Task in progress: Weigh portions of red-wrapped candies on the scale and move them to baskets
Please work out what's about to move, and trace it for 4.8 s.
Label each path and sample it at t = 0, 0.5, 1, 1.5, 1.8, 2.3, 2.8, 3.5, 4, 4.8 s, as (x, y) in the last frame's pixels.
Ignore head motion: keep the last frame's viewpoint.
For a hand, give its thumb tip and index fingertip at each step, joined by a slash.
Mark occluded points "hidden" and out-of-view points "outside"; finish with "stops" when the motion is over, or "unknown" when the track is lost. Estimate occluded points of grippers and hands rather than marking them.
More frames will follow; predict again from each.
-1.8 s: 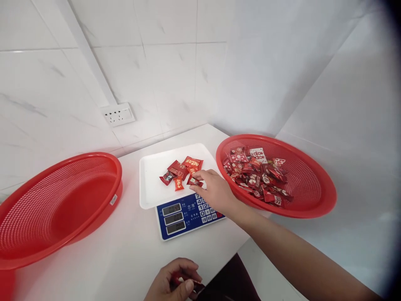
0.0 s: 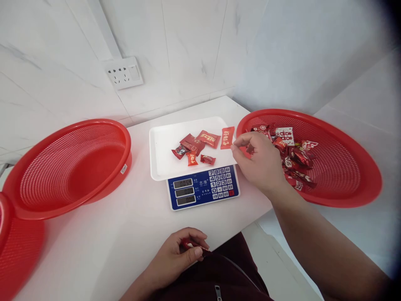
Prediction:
flat red candy packet with gold lettering: (227, 138) (218, 145) (211, 148) stops
small red candy with white cartoon face: (208, 160) (208, 160) (208, 159) (207, 159) (206, 160) (205, 159) (238, 153) (237, 154) (231, 157) (217, 161)
narrow orange-red candy: (246, 151) hidden hidden hidden hidden hidden hidden hidden (259, 169) hidden
right hand: (235, 147)/(234, 147) (226, 151)/(221, 152) (216, 161)/(215, 159) (206, 164)/(210, 160) (212, 160)/(212, 161) (208, 158)/(207, 161) (248, 156)/(245, 162) (247, 158)/(243, 162) (240, 160)/(237, 165) (226, 163)/(222, 165)

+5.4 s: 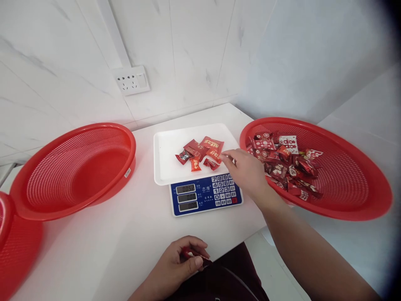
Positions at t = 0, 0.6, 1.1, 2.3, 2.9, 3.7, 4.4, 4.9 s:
flat red candy packet with gold lettering: (215, 155) (214, 156) (222, 146) (221, 154) (221, 154) (221, 155) (214, 156) (213, 154)
right hand: (220, 157)/(220, 158) (224, 157)/(222, 158) (234, 153)/(230, 155) (231, 161)/(229, 163) (230, 161)/(228, 162) (231, 161)/(228, 163) (221, 162)/(218, 159) (213, 168)/(214, 164)

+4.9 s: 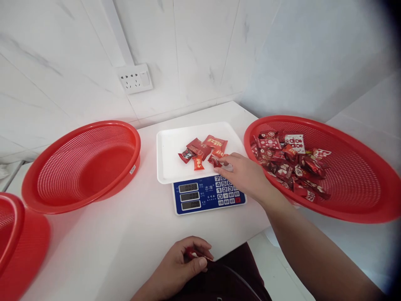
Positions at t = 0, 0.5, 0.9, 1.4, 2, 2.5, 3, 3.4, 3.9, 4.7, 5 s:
small red candy with white cartoon face: (216, 161) (217, 158) (216, 156) (215, 162) (219, 161) (224, 165) (225, 161) (224, 160) (207, 228) (209, 245) (210, 247)
narrow orange-red candy: hidden hidden hidden hidden hidden hidden hidden hidden (212, 211) (225, 163) (227, 159)
dark red candy packet with pale characters: (199, 254) (198, 255) (199, 254) (199, 255) (198, 256) (211, 245) (212, 245) (213, 245) (213, 247) (211, 267) (211, 270)
left hand: (208, 260)/(210, 250) (207, 262)/(210, 251) (207, 262)/(210, 251) (207, 261)/(211, 251) (207, 262)/(210, 251) (214, 243)/(216, 234) (218, 242)/(218, 236) (218, 242)/(219, 236) (209, 232)/(212, 218) (209, 249)/(209, 238) (209, 254)/(210, 239)
right hand: (216, 166)/(218, 162) (219, 162)/(220, 159) (224, 158)/(222, 158) (213, 164)/(212, 158) (217, 164)/(218, 162) (220, 165)/(219, 163) (222, 162)/(222, 165) (220, 162)/(220, 162) (216, 232)/(210, 231) (228, 167)/(224, 158) (228, 162)/(225, 156)

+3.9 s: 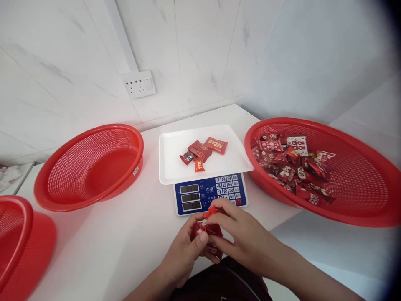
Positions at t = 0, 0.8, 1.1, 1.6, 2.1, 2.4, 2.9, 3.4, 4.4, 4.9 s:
small red candy with white cartoon face: (207, 227) (208, 245) (209, 247) (215, 251) (215, 249) (216, 243) (215, 239) (214, 238) (199, 224) (202, 220)
narrow orange-red candy: (211, 212) (225, 164) (227, 160) (221, 158) (221, 159) (221, 159) (221, 159) (221, 159) (221, 159) (231, 161)
dark red candy packet with pale characters: (212, 247) (210, 266) (211, 269) (213, 270) (210, 267) (211, 262) (211, 260) (210, 265) (191, 254) (194, 251)
left hand: (208, 231)/(212, 219) (208, 248)/(209, 239) (208, 253)/(210, 239) (216, 257)/(212, 249) (214, 256)/(212, 244) (216, 251)/(215, 238) (215, 250)/(213, 235) (213, 240)/(210, 245) (192, 222)/(193, 237) (192, 218)/(194, 234)
right hand: (215, 232)/(209, 230) (228, 168)/(224, 160) (228, 164)/(225, 158) (222, 161)/(220, 155) (219, 207)/(211, 200) (218, 241)/(208, 228) (219, 245)/(205, 230) (217, 245)/(205, 236) (222, 176)/(218, 169) (228, 167)/(222, 156)

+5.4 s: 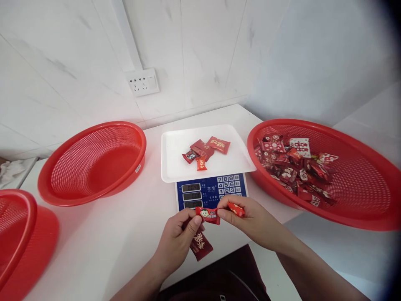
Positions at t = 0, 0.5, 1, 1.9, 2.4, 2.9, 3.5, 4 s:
small red candy with white cartoon face: (208, 215) (216, 152) (216, 152) (216, 152) (218, 152) (225, 153) (225, 162) hidden
narrow orange-red candy: (236, 209) (242, 160) (263, 189) (255, 193) (223, 158) (244, 146) (246, 160) (237, 176)
dark red candy packet with pale characters: (200, 244) (197, 263) (204, 266) (203, 267) (206, 269) (203, 260) (205, 227) (210, 210)
left hand: (201, 215)/(202, 226) (200, 231)/(202, 237) (209, 236)/(208, 239) (208, 238)/(208, 240) (211, 238)/(210, 240) (208, 232)/(208, 234) (203, 216)/(203, 208) (202, 195)/(204, 189)
right hand: (218, 207)/(222, 217) (230, 159)/(228, 157) (244, 184)/(241, 182) (239, 189)/(235, 187) (217, 159)/(216, 153) (228, 144)/(228, 151) (229, 158)/(225, 154) (222, 180)/(217, 173)

